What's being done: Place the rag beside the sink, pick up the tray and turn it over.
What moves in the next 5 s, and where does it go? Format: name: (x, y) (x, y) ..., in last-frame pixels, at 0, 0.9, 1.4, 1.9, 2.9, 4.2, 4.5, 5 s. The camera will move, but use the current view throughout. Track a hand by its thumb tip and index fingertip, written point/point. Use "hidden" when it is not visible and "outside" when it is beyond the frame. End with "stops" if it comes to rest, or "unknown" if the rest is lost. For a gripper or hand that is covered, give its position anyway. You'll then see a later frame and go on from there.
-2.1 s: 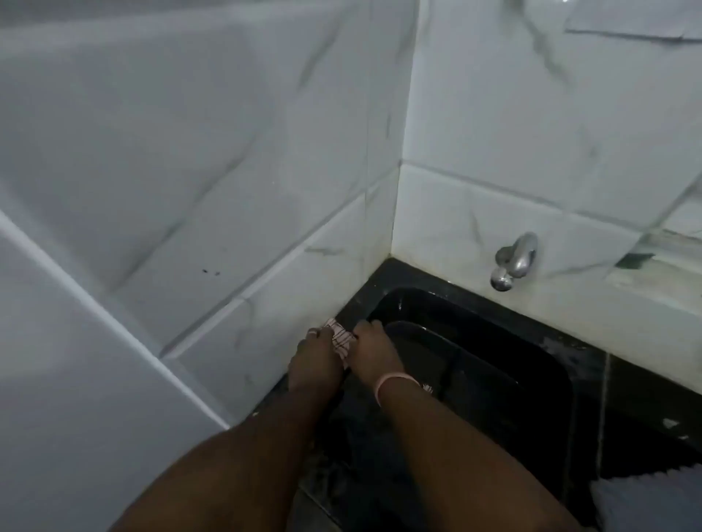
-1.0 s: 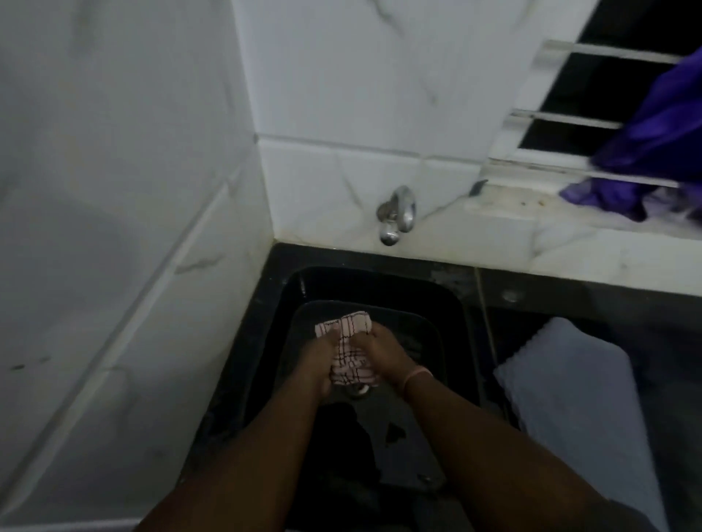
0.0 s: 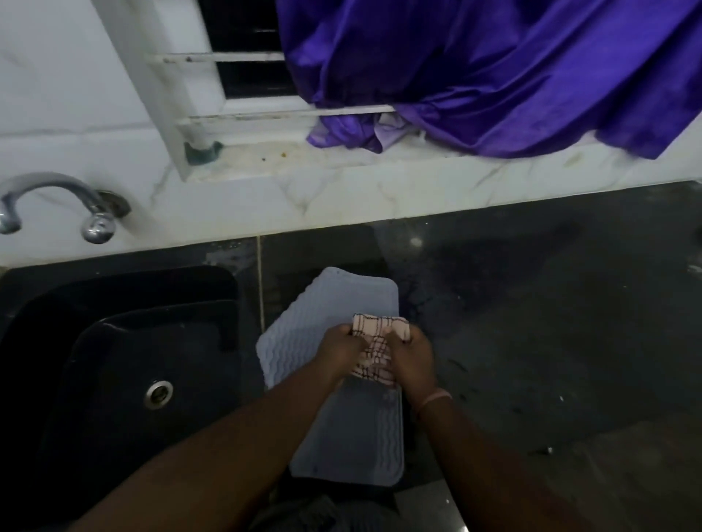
pink checkered rag: (378, 348) (446, 355) stops
grey ribbed silicone tray: (340, 378) (341, 376) (335, 379) (325, 382) (315, 383) (260, 333) (265, 335) (283, 340)
left hand: (362, 340)/(367, 336) (262, 340)/(256, 329) (272, 362)/(273, 366) (262, 350)/(267, 344) (235, 365)/(243, 362) (226, 383)/(230, 368) (225, 382)/(231, 372) (231, 370)/(233, 369)
right hand: (390, 334)/(389, 331) (357, 369)/(362, 349) (358, 363)/(361, 357) (356, 359)/(360, 356) (367, 339)/(371, 328) (227, 245)/(216, 238) (221, 241)/(208, 235) (288, 247)/(283, 239)

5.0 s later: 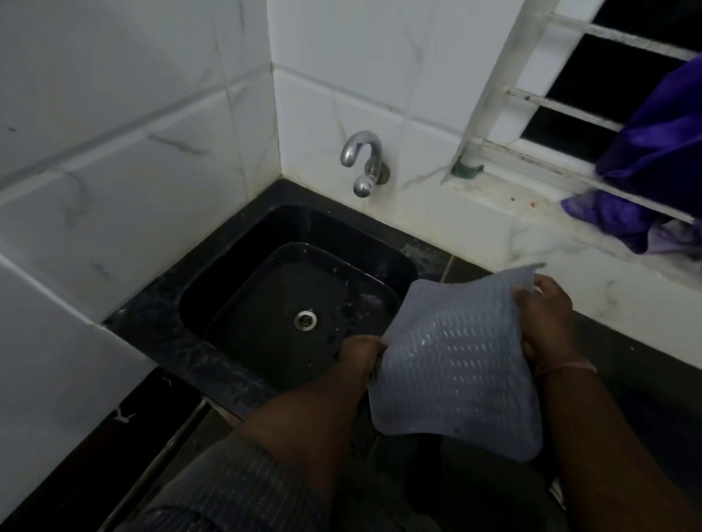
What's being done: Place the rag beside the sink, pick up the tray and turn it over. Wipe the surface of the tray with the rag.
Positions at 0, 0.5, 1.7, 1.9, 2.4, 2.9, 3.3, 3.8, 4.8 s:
pink checkered rag: (577, 495) (577, 495) (591, 502) (586, 495) (572, 443) (500, 419) (423, 392) (375, 432) (380, 426)
grey ribbed silicone tray: (457, 360) (461, 388) (461, 399) (467, 401) stops
left hand: (386, 348)/(386, 348) (398, 367)/(400, 359) (397, 388)/(400, 360) (397, 390)/(400, 364) (393, 406)/(399, 378) (388, 404)/(397, 384) (372, 436)/(379, 418) (364, 438)/(366, 449) (361, 431)/(362, 441)
right hand: (521, 291)/(517, 281) (542, 383)/(543, 388) (537, 447)/(566, 440) (538, 452)/(573, 450) (576, 476)/(588, 458) (505, 416)/(511, 402) (426, 406)/(429, 377) (392, 456)/(371, 430) (391, 432)/(379, 423)

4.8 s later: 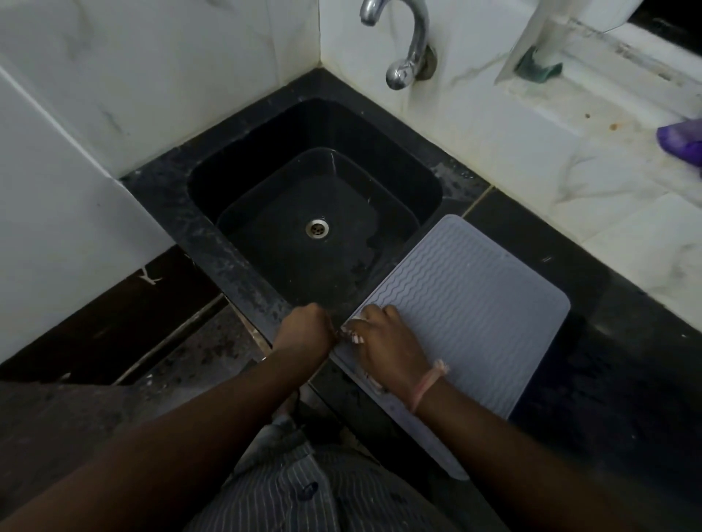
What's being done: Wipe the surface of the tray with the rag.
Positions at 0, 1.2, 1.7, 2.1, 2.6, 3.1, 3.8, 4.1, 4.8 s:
pink checkered rag: (355, 337) (363, 331) (409, 291) (388, 326) (391, 323) (422, 279) (434, 263) (429, 265) (420, 283)
left hand: (327, 330)/(326, 339) (342, 322)/(341, 331) (339, 326)/(342, 324) (352, 319)/(355, 315) (370, 307)/(373, 300) (370, 307)/(392, 271) (375, 317)/(400, 269) stops
right hand: (356, 338)/(347, 328) (369, 331)/(358, 324) (412, 271)/(405, 270) (390, 309)/(382, 302) (393, 303)/(385, 298) (423, 259)/(420, 248) (439, 245)/(435, 239) (434, 248)/(428, 241) (421, 264)/(415, 254)

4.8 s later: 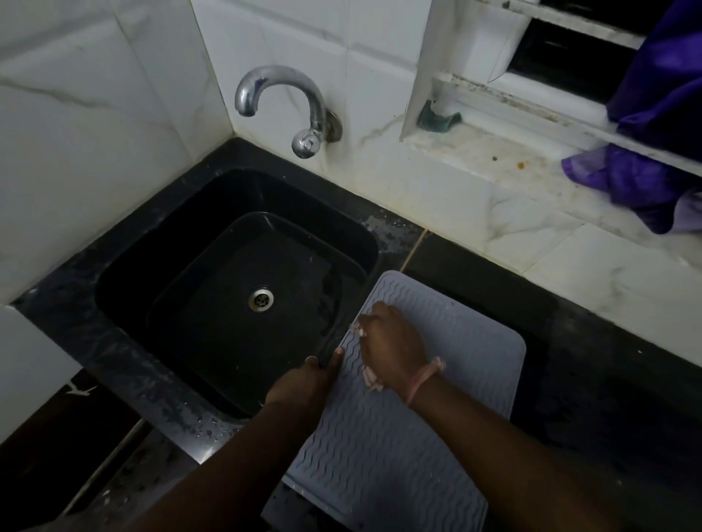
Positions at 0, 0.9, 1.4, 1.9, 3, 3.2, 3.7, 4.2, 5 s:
pink checkered rag: (367, 358) (378, 340) (330, 441) (335, 433) (312, 451) (341, 421) (321, 406) hidden hidden
left hand: (323, 405)/(343, 345) (326, 409)/(321, 397) (306, 415)/(295, 421) (278, 431)/(286, 430) (274, 431)/(279, 440) (280, 423)/(281, 430) (282, 418)/(281, 421) (301, 406)/(309, 400) (321, 406)/(325, 401)
right hand: (364, 336)/(357, 325) (381, 319)/(380, 314) (334, 419)/(329, 415) (340, 406)/(335, 397) (321, 450)/(315, 441) (353, 410)/(342, 396) (334, 424)/(327, 419) (319, 451)/(313, 433) (336, 410)/(331, 401)

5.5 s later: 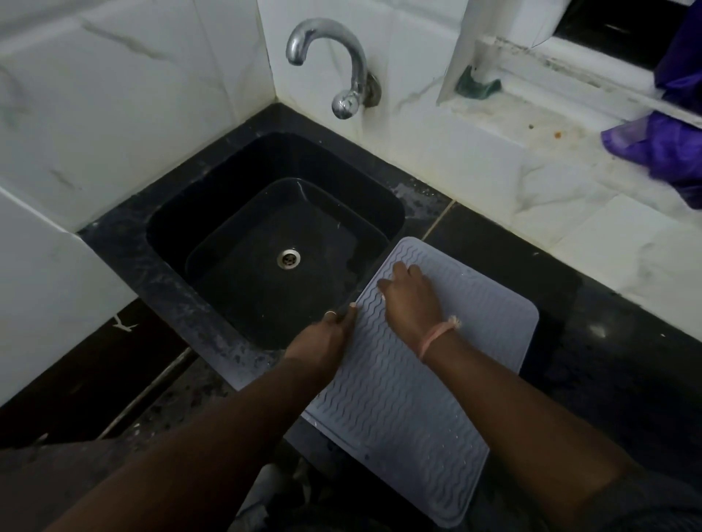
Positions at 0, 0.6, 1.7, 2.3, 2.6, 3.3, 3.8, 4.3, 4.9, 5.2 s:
pink checkered rag: hidden (403, 264) (392, 278) (394, 279) (396, 280) (375, 305) hidden hidden hidden hidden
left hand: (346, 347)/(356, 302) (358, 343)/(363, 297) (357, 342)/(361, 297) (352, 344)/(361, 298) (350, 346)/(362, 297) (327, 341)/(335, 339) (320, 351)/(326, 352) (316, 357)/(323, 351) (316, 356)/(325, 345) (323, 353)/(328, 347)
right hand: (390, 298)/(382, 281) (415, 267)/(405, 251) (394, 285)/(392, 266) (381, 307)/(378, 290) (404, 281)/(399, 268) (386, 306)/(379, 293) (348, 362)/(342, 362) (360, 355)/(355, 350) (365, 352)/(356, 346) (308, 425)/(310, 411)

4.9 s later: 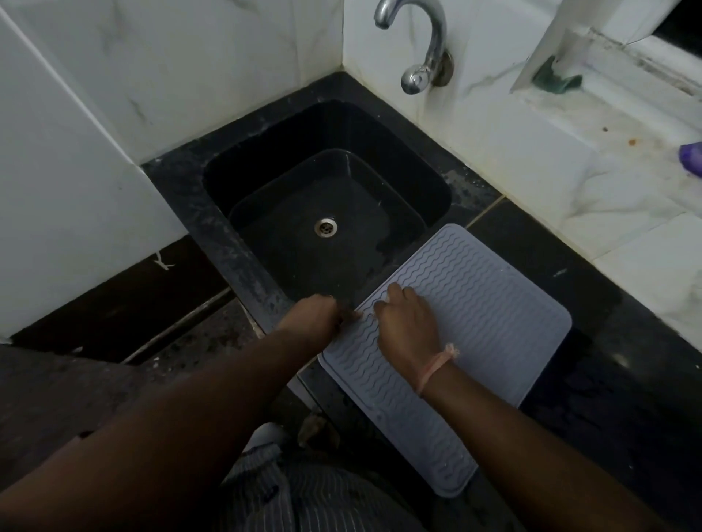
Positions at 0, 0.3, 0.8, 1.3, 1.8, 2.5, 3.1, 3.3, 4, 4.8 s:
pink checkered rag: hidden hidden hidden (375, 318) (388, 314) (407, 308) (419, 292) (410, 286) (416, 274) (426, 264)
left hand: (346, 317)/(354, 310) (352, 316)/(357, 313) (358, 317)/(342, 327) (350, 321)/(338, 328) (348, 319)/(339, 319) (355, 313)/(351, 311) (370, 318)/(382, 292) (375, 314)/(381, 295) (369, 316)/(373, 297) (386, 308)/(396, 271)
right hand: (393, 322)/(385, 316) (329, 377)/(332, 366) (388, 341)/(381, 340) (376, 330)/(371, 326) (346, 372)/(345, 361) (378, 310)/(399, 314) (412, 304)/(426, 272) (412, 299)/(416, 268) (420, 288)/(420, 264) (429, 276)/(431, 252)

